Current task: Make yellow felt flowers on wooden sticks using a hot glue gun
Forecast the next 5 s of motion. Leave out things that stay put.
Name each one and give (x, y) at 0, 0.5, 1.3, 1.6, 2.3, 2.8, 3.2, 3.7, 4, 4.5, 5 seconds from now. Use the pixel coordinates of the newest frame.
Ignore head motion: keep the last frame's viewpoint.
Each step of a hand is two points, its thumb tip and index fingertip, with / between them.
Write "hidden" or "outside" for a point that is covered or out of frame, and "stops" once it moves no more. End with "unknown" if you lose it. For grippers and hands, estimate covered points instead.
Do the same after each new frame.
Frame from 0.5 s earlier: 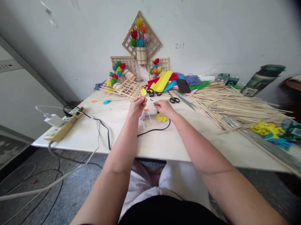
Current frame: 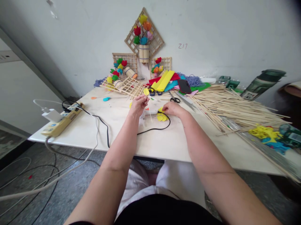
wooden stick with yellow felt flower: (148, 99) (149, 99) (151, 100) (151, 100) (152, 101) (153, 101) stops
yellow felt petal: hidden (162, 109) (163, 105) (163, 102) (163, 101) (163, 95) (164, 97) (170, 110) stops
left hand: (148, 96)/(146, 97) (149, 96)/(147, 98) (152, 99)/(150, 100) (152, 99)/(150, 100) (153, 99)/(151, 100) (155, 100)/(153, 101) stops
right hand: (165, 113)/(162, 112) (165, 111)/(163, 111) (167, 105)/(164, 109) (166, 104)/(164, 106) (166, 103)/(165, 104) (165, 91)/(164, 94) (164, 96)/(165, 95) (170, 109)/(168, 109) (177, 103)/(175, 103) (190, 104)/(191, 103) unknown

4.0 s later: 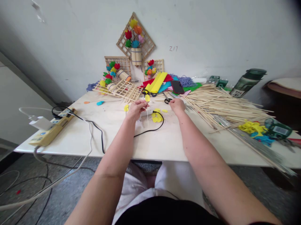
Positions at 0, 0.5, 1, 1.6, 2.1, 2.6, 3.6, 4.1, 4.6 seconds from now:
wooden stick with yellow felt flower: (148, 104) (148, 104) (149, 104) (148, 103) (149, 104) (150, 105) (155, 110) (154, 109) (148, 103)
left hand: (149, 103)/(147, 104) (149, 103)/(148, 104) (150, 104)/(148, 105) (149, 102)/(147, 103) (150, 103)/(148, 103) (151, 104)/(149, 104) (154, 110)/(153, 110) (154, 108)/(153, 109) (148, 102)/(146, 102)
right hand: (171, 104)/(169, 104) (184, 104)/(184, 103) unknown

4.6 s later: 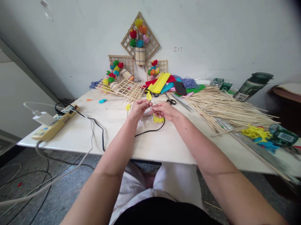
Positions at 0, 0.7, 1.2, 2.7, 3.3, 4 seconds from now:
right hand: (151, 109)/(153, 109) (155, 106)/(156, 107) (154, 110)/(156, 112) (152, 113)/(153, 114) (148, 112)/(151, 116) (147, 112)/(150, 115)

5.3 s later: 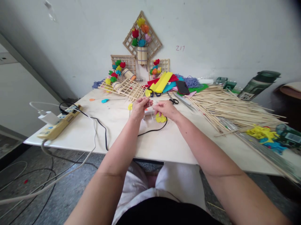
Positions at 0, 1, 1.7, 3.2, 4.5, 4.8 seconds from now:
yellow felt petal: hidden (159, 116) (160, 114) (159, 98) (155, 97) (154, 98)
left hand: (150, 96)/(148, 100) (149, 96)/(147, 100) (150, 97)/(147, 100) (153, 99)/(151, 102) (155, 101)/(154, 104) (155, 102)/(154, 104)
right hand: (153, 108)/(155, 111) (160, 119)/(159, 119) (160, 117)/(160, 117) (159, 97)/(162, 98) (156, 97)/(158, 98) (155, 98)/(158, 99)

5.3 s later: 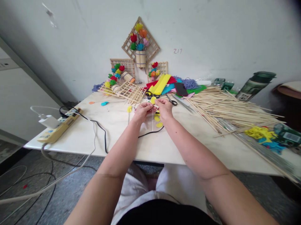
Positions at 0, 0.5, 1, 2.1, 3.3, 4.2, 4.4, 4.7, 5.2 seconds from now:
wooden stick with yellow felt flower: (153, 105) (153, 106) (153, 105) (154, 105) (144, 102) stops
yellow felt petal: (153, 100) (154, 101) (154, 100) (154, 100) (143, 98) (142, 99) stops
left hand: (155, 105)/(153, 107) (155, 105)/(154, 107) (156, 105)/(154, 107) (157, 106)/(154, 107) (145, 99)/(145, 100) (143, 98)/(143, 100) (142, 98)/(143, 101) (141, 98)/(141, 102) (140, 97)/(140, 101)
right hand: (155, 100)/(157, 101) (155, 100)/(157, 101) (151, 99)/(154, 102) (153, 97)/(156, 104) (147, 109)/(146, 111) (148, 110)/(148, 112) (148, 110)/(147, 113) (149, 111)/(148, 113) (150, 108)/(149, 111)

